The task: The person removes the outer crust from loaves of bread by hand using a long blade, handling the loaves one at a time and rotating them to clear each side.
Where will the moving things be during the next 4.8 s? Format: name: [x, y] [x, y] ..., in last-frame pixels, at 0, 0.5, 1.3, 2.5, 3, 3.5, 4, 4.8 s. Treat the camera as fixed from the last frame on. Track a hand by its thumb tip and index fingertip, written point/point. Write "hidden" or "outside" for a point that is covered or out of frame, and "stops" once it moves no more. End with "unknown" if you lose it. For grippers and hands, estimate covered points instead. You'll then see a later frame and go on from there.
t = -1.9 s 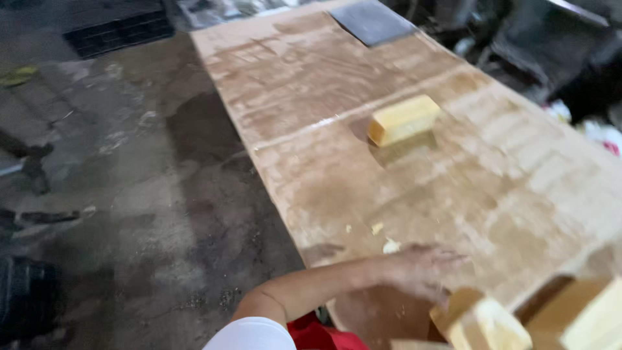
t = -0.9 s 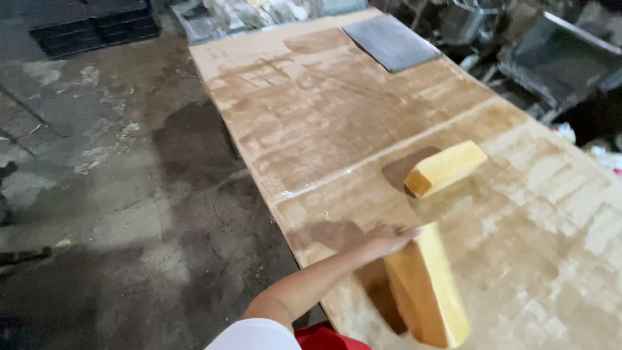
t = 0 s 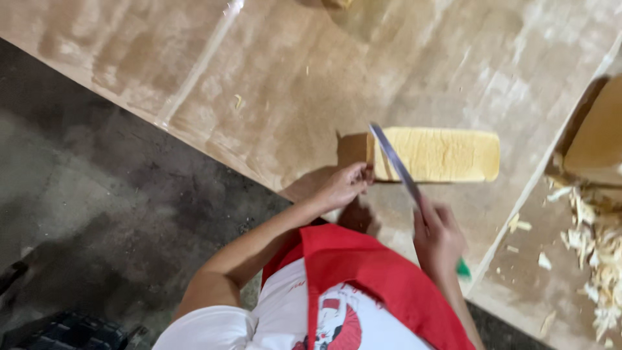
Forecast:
golden rectangular bread loaf: [433, 156] [433, 156] [447, 163] [429, 164] [460, 180] [460, 189] [470, 188] [459, 215]
long knife with green and yellow handle: [413, 192] [423, 222] [451, 253] [506, 295] [510, 303] [484, 260] [477, 271] [465, 244]
left hand: [369, 181]/[374, 167] [353, 169]/[356, 153] [387, 181]/[377, 183] [434, 239]/[436, 233] [430, 222]/[451, 140] [436, 228]/[440, 146] [445, 218]/[452, 143] [432, 247]/[465, 175]
right hand: [417, 212]/[421, 197] [423, 227]/[426, 213] [456, 271]/[463, 258] [495, 314]/[510, 307] [496, 287]/[512, 276] [489, 288]/[505, 276] [481, 293]/[495, 281] [480, 282]/[494, 272]

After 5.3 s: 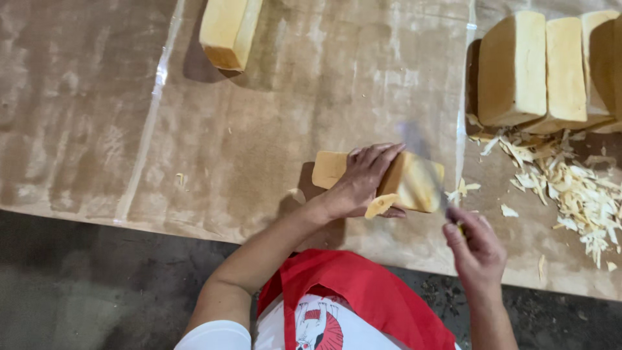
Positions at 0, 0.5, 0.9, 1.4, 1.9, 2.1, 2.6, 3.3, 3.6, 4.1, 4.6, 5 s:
golden rectangular bread loaf: [384, 178] [418, 189] [422, 186] [402, 179] [355, 20] [248, 5] [266, 12] stops
golden rectangular bread loaf: [512, 68] [512, 68] [512, 68] [512, 68] [512, 68] [512, 68] [555, 44] outside [526, 197] [514, 196] [523, 194] [520, 177]
long knife with green and yellow handle: [437, 190] [501, 212] [521, 219] [486, 192] [473, 177] [494, 189] [542, 218] [570, 248] [571, 198] [504, 221] [499, 243] [489, 209]
left hand: [397, 217]/[397, 147] [346, 184]/[349, 156] [348, 186]/[352, 168] [346, 156]/[339, 144] [327, 70]/[283, 32] [254, 64]/[209, 38] [522, 117]/[498, 64] [524, 41]/outside [489, 222]/[527, 134] [476, 221]/[494, 148] [482, 214]/[506, 137] [487, 203]/[491, 126]
right hand: [444, 229]/[451, 211] [482, 223]/[479, 216] [486, 222]/[480, 217] [469, 201]/[464, 196] [459, 175]/[463, 161] [397, 197]/[399, 184] [524, 245]/[525, 240] [539, 260]/[547, 246] [528, 221]/[535, 201] [503, 267]/[524, 251] [501, 278]/[517, 262] [494, 253]/[513, 234]

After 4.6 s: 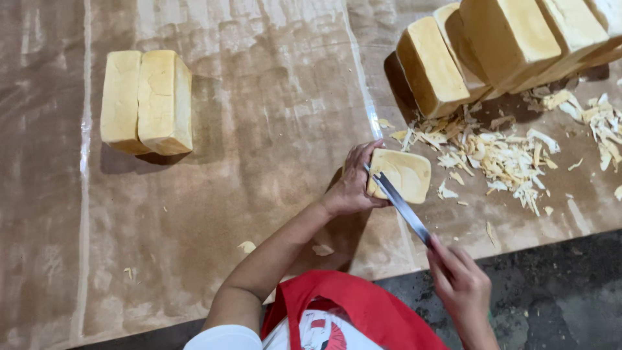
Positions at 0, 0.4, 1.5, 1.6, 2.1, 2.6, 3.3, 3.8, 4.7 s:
golden rectangular bread loaf: [398, 177] [395, 165] [384, 208] [376, 207] [381, 198] [381, 195] [371, 180] stops
long knife with green and yellow handle: [413, 221] [396, 197] [413, 187] [400, 180] [397, 209] [373, 228] [437, 213] [366, 224] [396, 257]
left hand: [394, 203]/[378, 139] [395, 192]/[368, 134] [367, 247]/[379, 169] [370, 245]/[381, 172] [374, 236]/[378, 161] [374, 230]/[379, 161] [331, 227]/[319, 206] [327, 228]/[328, 212] [326, 209]/[317, 209]
right hand: [427, 249]/[430, 231] [415, 231]/[420, 210] [409, 203]/[409, 184] [411, 212]/[418, 189] [414, 235]/[419, 222] [401, 241]/[401, 230] [435, 242]/[441, 225] [375, 240]/[373, 227] [410, 276]/[410, 261]

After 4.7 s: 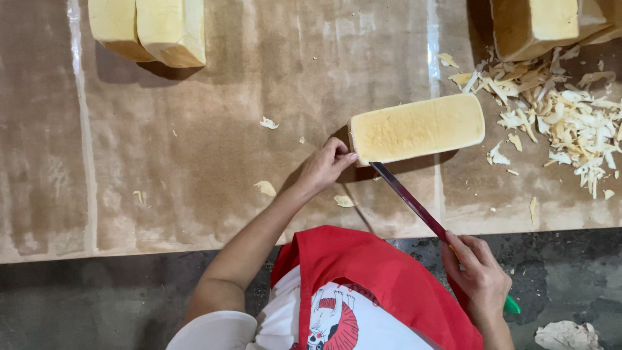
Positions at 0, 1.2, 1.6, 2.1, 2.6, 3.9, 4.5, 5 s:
golden rectangular bread loaf: [417, 129] [402, 136] [402, 136] [421, 150] [403, 146] [420, 165] [416, 149] [415, 107]
long knife with green and yellow handle: [433, 226] [470, 219] [513, 214] [513, 200] [440, 198] [452, 188] [417, 206] [501, 210]
left hand: [354, 157]/[342, 154] [316, 124]/[320, 107] [338, 102]/[337, 81] [431, 196]/[430, 105] [403, 189]/[381, 108] [417, 210]/[421, 129] [425, 187]/[420, 112] [410, 144]/[412, 63]
right hand: [446, 247]/[450, 233] [471, 243]/[483, 229] [506, 246]/[521, 233] [503, 237]/[515, 222] [456, 232]/[469, 217] [465, 219]/[479, 204] [437, 227]/[440, 217] [493, 238]/[499, 224]

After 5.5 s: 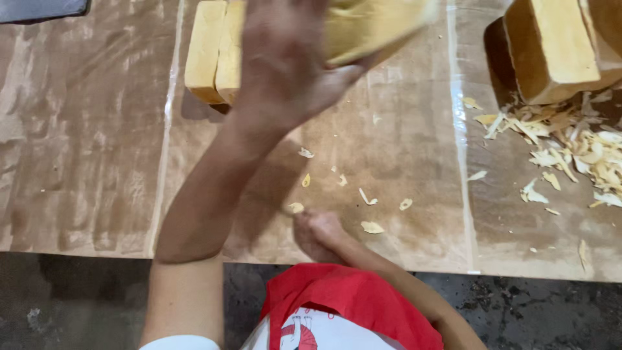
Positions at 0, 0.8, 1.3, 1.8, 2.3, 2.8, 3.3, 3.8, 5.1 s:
golden rectangular bread loaf: [369, 27] [316, 146] [333, 148] [333, 148] [333, 148] [333, 148] [346, 150] [350, 150] [354, 151]
long knife with green and yellow handle: [294, 218] [459, 151] [454, 197] [464, 176] [430, 168] [393, 184] [424, 116] [435, 134] [428, 216]
left hand: [364, 58]/outside [268, 156]/[259, 147] [268, 174]/[266, 175] [314, 202]/[278, 151] [366, 114]/[368, 113] [318, 133]/[318, 131] [308, 176]/[290, 150] [318, 191]/[291, 145] [348, 177]/[359, 176]
right hand: [312, 218]/[314, 214] [452, 152]/[452, 157] [463, 210]/[466, 209] [460, 202]/[469, 185] [438, 187]/[442, 172] [407, 200]/[408, 185] [409, 148]/[410, 135] [424, 161]/[422, 149] [440, 229]/[442, 212]

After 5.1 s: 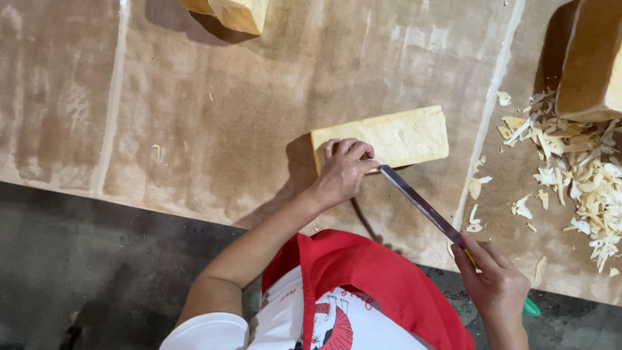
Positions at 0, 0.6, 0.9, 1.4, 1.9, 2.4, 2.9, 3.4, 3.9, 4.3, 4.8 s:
long knife with green and yellow handle: [449, 231] [445, 231] [479, 201] [436, 237] [434, 222] [423, 218] [444, 227] [428, 221] [487, 217] [363, 190] [381, 221]
left hand: [363, 167]/[376, 168] [363, 170]/[374, 170] [385, 128]/[401, 119] [338, 186]/[336, 146] [344, 185]/[330, 155] [339, 161]/[349, 153] [340, 149]/[341, 152] [352, 161]/[350, 161] [407, 263]/[408, 255] [348, 204]/[305, 158] [346, 196]/[315, 154]
right hand: [459, 247]/[466, 232] [457, 249]/[464, 233] [482, 221]/[493, 210] [445, 249]/[452, 235] [443, 241]/[453, 225] [430, 234]/[438, 219] [450, 241]/[460, 230] [442, 242]/[448, 226] [489, 245]/[499, 232] [381, 214]/[383, 199] [384, 226]/[384, 215]

